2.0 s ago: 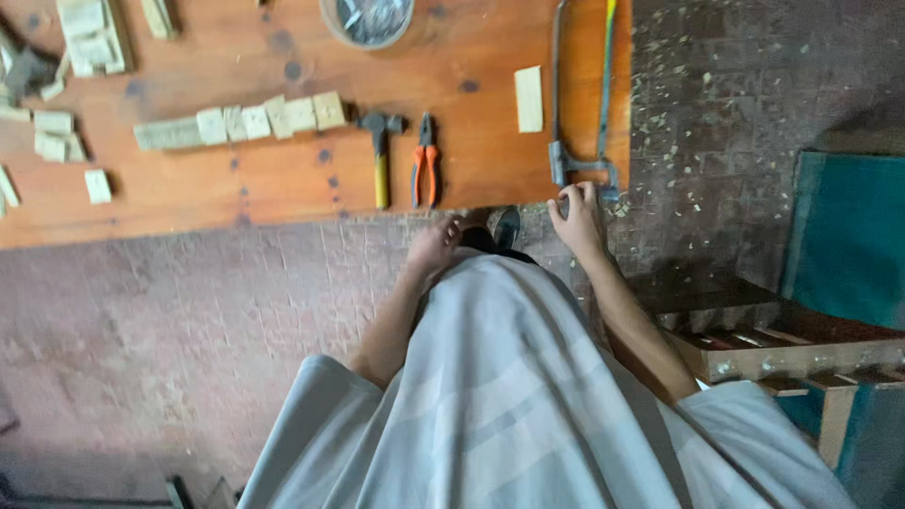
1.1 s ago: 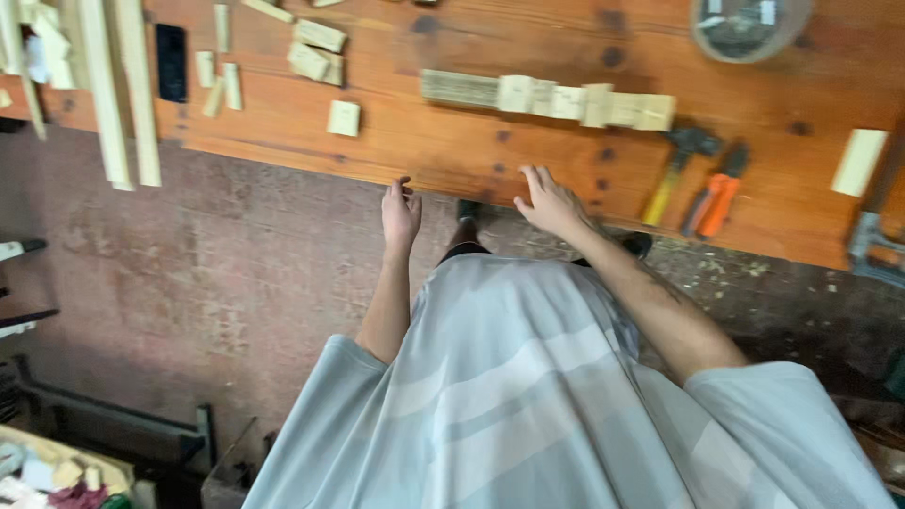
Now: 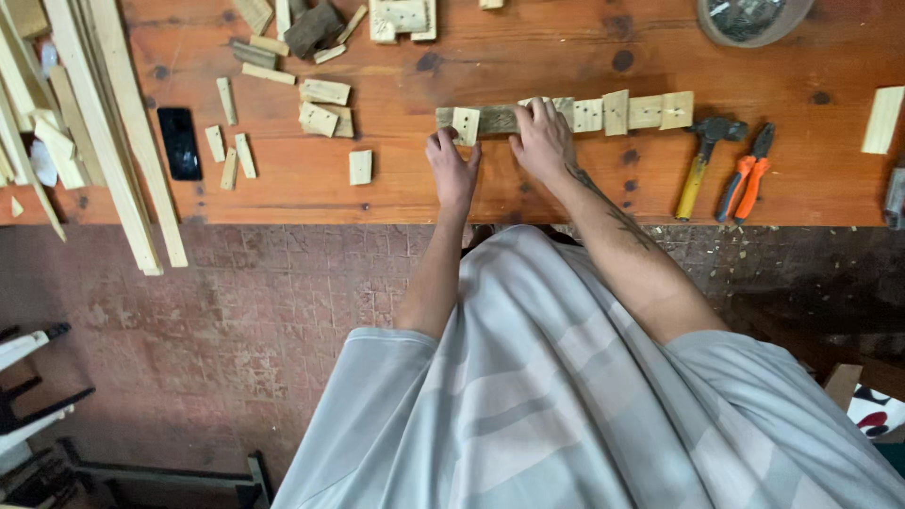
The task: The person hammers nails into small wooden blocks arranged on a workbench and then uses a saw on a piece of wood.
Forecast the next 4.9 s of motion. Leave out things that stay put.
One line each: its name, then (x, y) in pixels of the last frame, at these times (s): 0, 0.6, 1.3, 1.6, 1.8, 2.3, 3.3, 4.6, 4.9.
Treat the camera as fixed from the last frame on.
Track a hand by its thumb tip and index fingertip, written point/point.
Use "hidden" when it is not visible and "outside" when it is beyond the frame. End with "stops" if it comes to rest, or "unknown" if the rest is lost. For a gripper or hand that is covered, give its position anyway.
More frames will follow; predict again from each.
small pale wooden block with holes: (465, 126) (503, 118) stops
left hand: (479, 149)/(457, 136) (516, 141)/(488, 116) (506, 147)/(495, 110) (515, 142)/(480, 94) (512, 144)/(481, 95) (516, 141)/(481, 93) (513, 149)/(483, 92) (492, 128)/(496, 98) (492, 128)/(496, 100)
right hand: (514, 142)/(515, 114) (632, 171)/(638, 155) (727, 130)/(742, 113) (775, 60)/(782, 56) (772, 4)/(773, 1) outside outside (513, 122)/(508, 114) (509, 117)/(504, 111)

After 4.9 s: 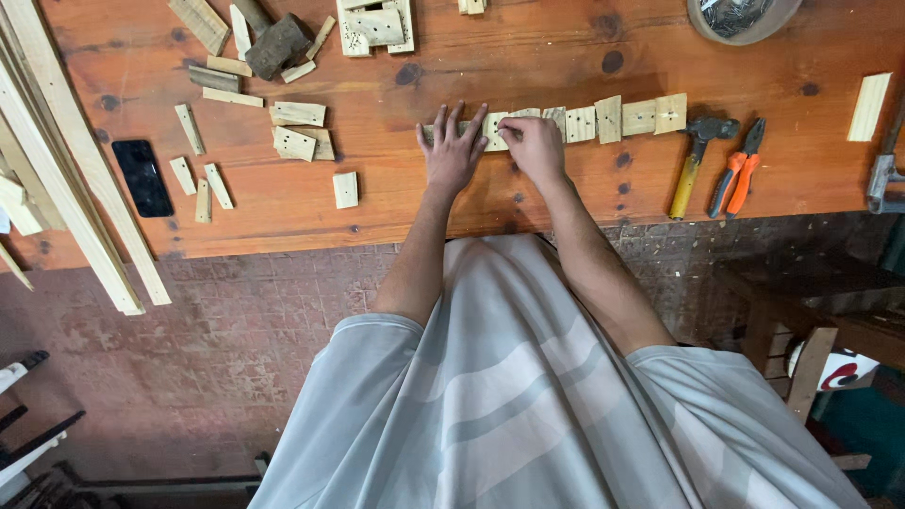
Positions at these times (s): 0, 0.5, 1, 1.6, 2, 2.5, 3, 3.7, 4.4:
hammer with yellow handle: (693, 160) (693, 160) (693, 160) (693, 160) (694, 156) (600, 151) (539, 145) (585, 154) (582, 148)
left hand: (484, 139)/(487, 109) (486, 137)/(486, 106) (490, 135)/(485, 105) (489, 136)/(482, 103) (452, 133)/(436, 98) (452, 135)/(427, 106) (453, 135)/(422, 108) (465, 135)/(454, 103) (478, 143)/(477, 121)
right hand: (503, 129)/(496, 123) (502, 128)/(497, 127) (504, 127)/(506, 139) (612, 138)/(611, 131) (670, 167)/(698, 167) (593, 165)/(605, 179) (543, 163)/(555, 158) (580, 164)/(595, 171) (567, 162)/(587, 167)

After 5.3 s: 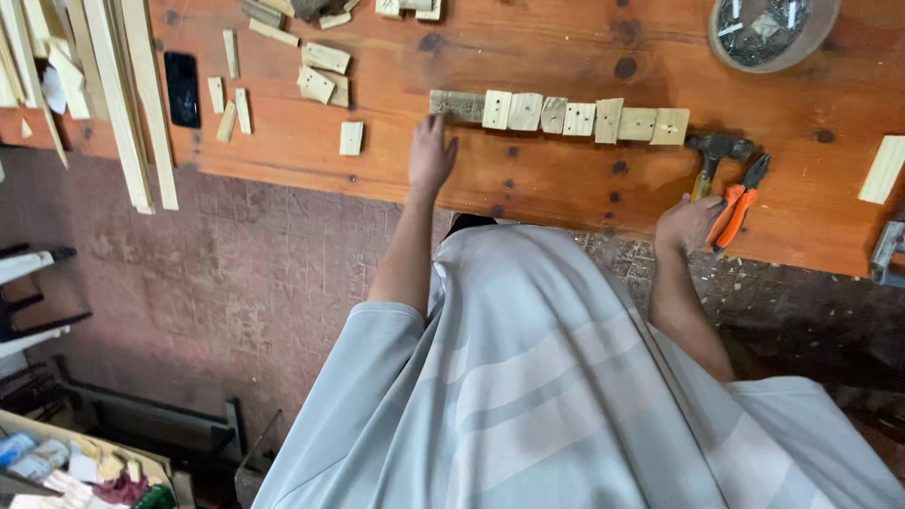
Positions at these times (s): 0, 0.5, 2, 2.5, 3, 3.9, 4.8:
small greyish wooden block: (351, 139) (352, 137) (469, 106) stops
left hand: (455, 138)/(450, 112) (366, 151)/(341, 137) (462, 121)/(460, 112) (455, 119)/(462, 116) (466, 121)/(457, 103) (461, 138)/(457, 96) (436, 109)/(434, 86)
right hand: (689, 196)/(714, 200) (656, 176)/(674, 173) (473, 133)/(476, 87) (455, 137)/(459, 84) (507, 166)/(516, 148) (656, 121)/(661, 115) (767, 21)/(758, 16)

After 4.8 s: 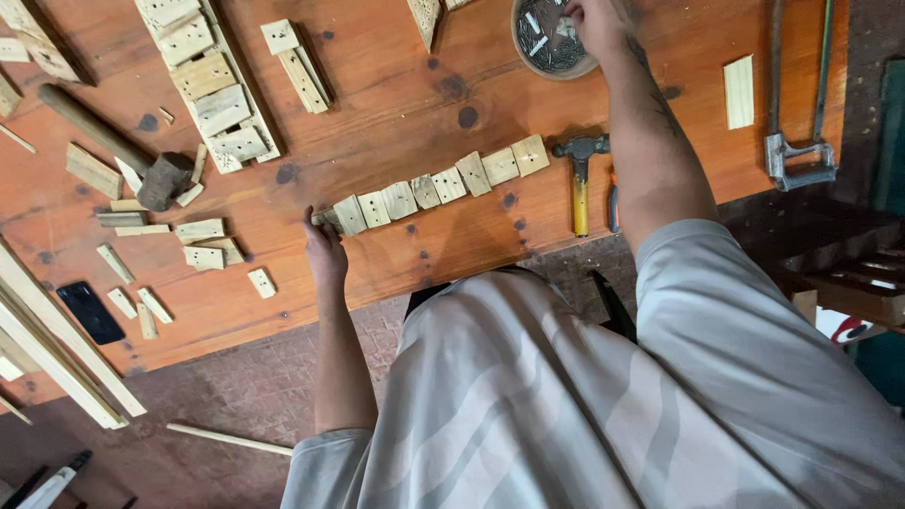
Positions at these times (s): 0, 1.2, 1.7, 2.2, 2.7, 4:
right hand: (574, 11)/(565, 10) (599, 22)/(588, 23) (583, 29)/(584, 25) (571, 41)/(573, 39) (580, 48)/(582, 45) (562, 35)/(565, 30)

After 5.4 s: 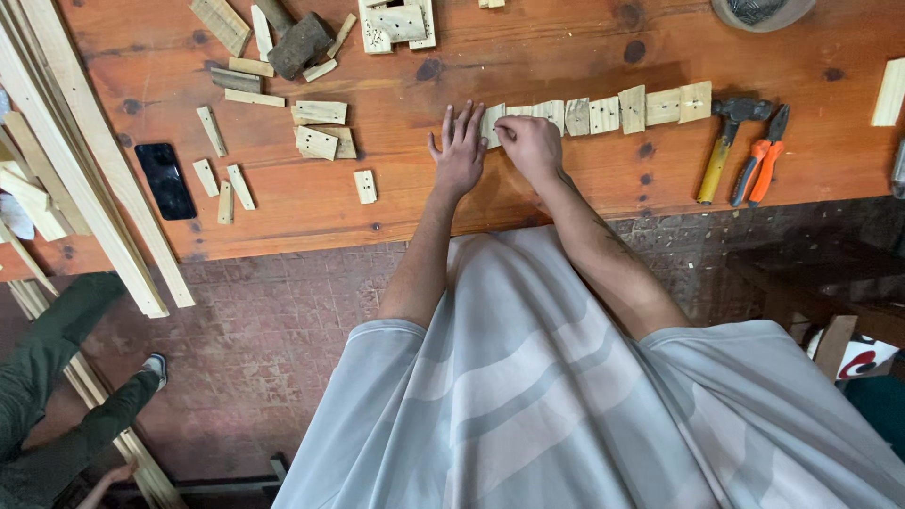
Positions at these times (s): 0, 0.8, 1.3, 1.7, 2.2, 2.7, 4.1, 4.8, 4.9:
hammer with yellow handle: (723, 144) (723, 144) (723, 144) (723, 144) (734, 139) (569, 145) (707, 140) stops
left hand: (482, 139)/(482, 106) (482, 138)/(482, 103) (483, 139)/(481, 104) (485, 139)/(482, 102) (467, 130)/(459, 97) (459, 125)/(439, 99) (494, 139)/(494, 124) stops
right hand: (500, 127)/(496, 126) (499, 125)/(493, 131) (518, 129)/(514, 130) (707, 150)/(751, 152) (723, 154)/(736, 158) (566, 159)/(580, 157) (676, 149)/(683, 170) (693, 165)/(709, 170) (695, 165)/(712, 170)

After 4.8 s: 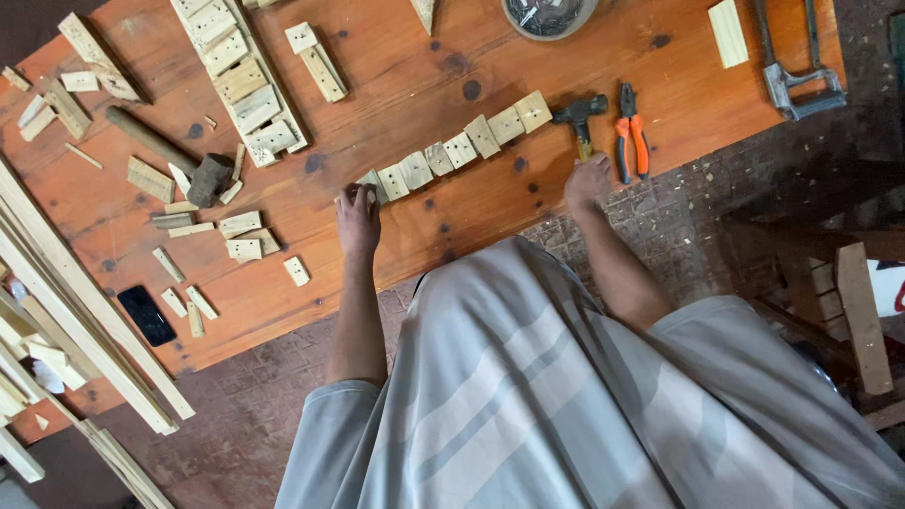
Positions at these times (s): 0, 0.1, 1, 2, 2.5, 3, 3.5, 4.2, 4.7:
small narrow wooden block with holes: (296, 270) (296, 270) (296, 270) (296, 270) (296, 270) (327, 231) (334, 210) (348, 203) (346, 205)
left hand: (380, 206)/(374, 190) (380, 207)/(373, 188) (391, 214)/(351, 203) (385, 217)/(344, 205) (311, 273)/(282, 278) (332, 240)/(314, 234) (332, 223)/(327, 190) (361, 221)/(340, 187) (360, 220)/(338, 190)

